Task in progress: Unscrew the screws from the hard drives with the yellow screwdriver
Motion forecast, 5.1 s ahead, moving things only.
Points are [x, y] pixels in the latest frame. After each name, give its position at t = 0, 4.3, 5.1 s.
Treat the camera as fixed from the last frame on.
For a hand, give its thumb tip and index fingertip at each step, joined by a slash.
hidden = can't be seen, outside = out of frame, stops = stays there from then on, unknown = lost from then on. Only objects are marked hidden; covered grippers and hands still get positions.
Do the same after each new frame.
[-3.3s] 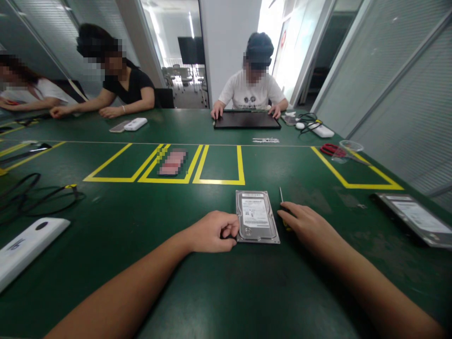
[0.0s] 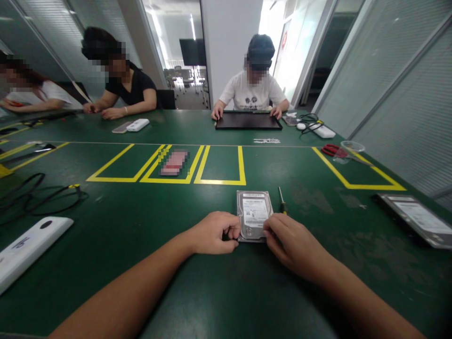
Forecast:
right hand: [267, 231]/[266, 235] [267, 235]/[266, 239] [276, 226]/[277, 234]

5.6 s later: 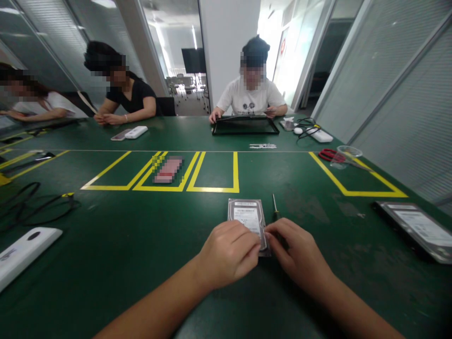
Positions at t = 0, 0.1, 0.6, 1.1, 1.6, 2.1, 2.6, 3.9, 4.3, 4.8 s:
yellow and black screwdriver: [276, 215] [276, 215] [280, 221] [279, 219] [283, 216] [282, 215] [281, 216] [317, 205] [325, 224] [307, 232]
left hand: [256, 246]/[258, 248] [254, 248]/[257, 252] [256, 261]/[261, 266] [265, 271]/[265, 274] [266, 269]/[270, 270] [269, 252]/[265, 255] [270, 255]/[267, 258] [267, 260]/[267, 260] [271, 263]/[271, 260] [273, 262]/[271, 259]
right hand: [268, 234]/[265, 238] [270, 231]/[268, 231] [277, 230]/[277, 219] [279, 228]/[278, 216] [284, 223]/[283, 215] [283, 223]/[283, 215] [283, 223]/[283, 216] [325, 203]/[320, 199] [341, 216]/[327, 207] [308, 231]/[305, 218]

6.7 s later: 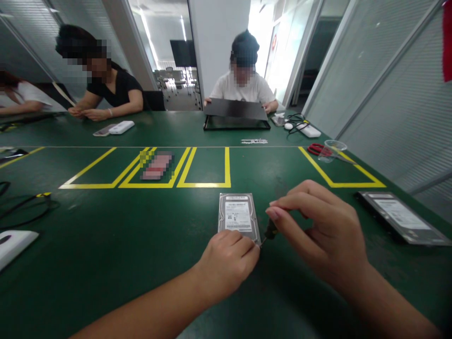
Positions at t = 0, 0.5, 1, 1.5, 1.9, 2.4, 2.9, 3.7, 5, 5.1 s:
right hand: [273, 209]/[274, 213] [267, 221]/[287, 220] [272, 224]/[284, 214] [273, 231]/[280, 215] [281, 230]/[284, 215] [278, 228]/[282, 213] [279, 228]/[284, 213] [282, 229]/[280, 210] [285, 226]/[288, 214] [287, 228]/[288, 213]

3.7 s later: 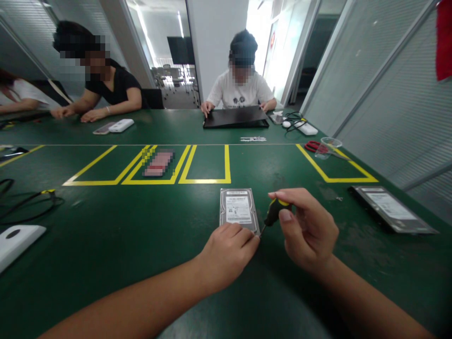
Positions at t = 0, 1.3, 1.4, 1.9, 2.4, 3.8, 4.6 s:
right hand: [279, 215]/[277, 197] [282, 212]/[284, 200] [283, 214]/[284, 199] [280, 214]/[283, 198] [276, 213]/[282, 198] [269, 213]/[278, 196] [282, 215]/[286, 196]

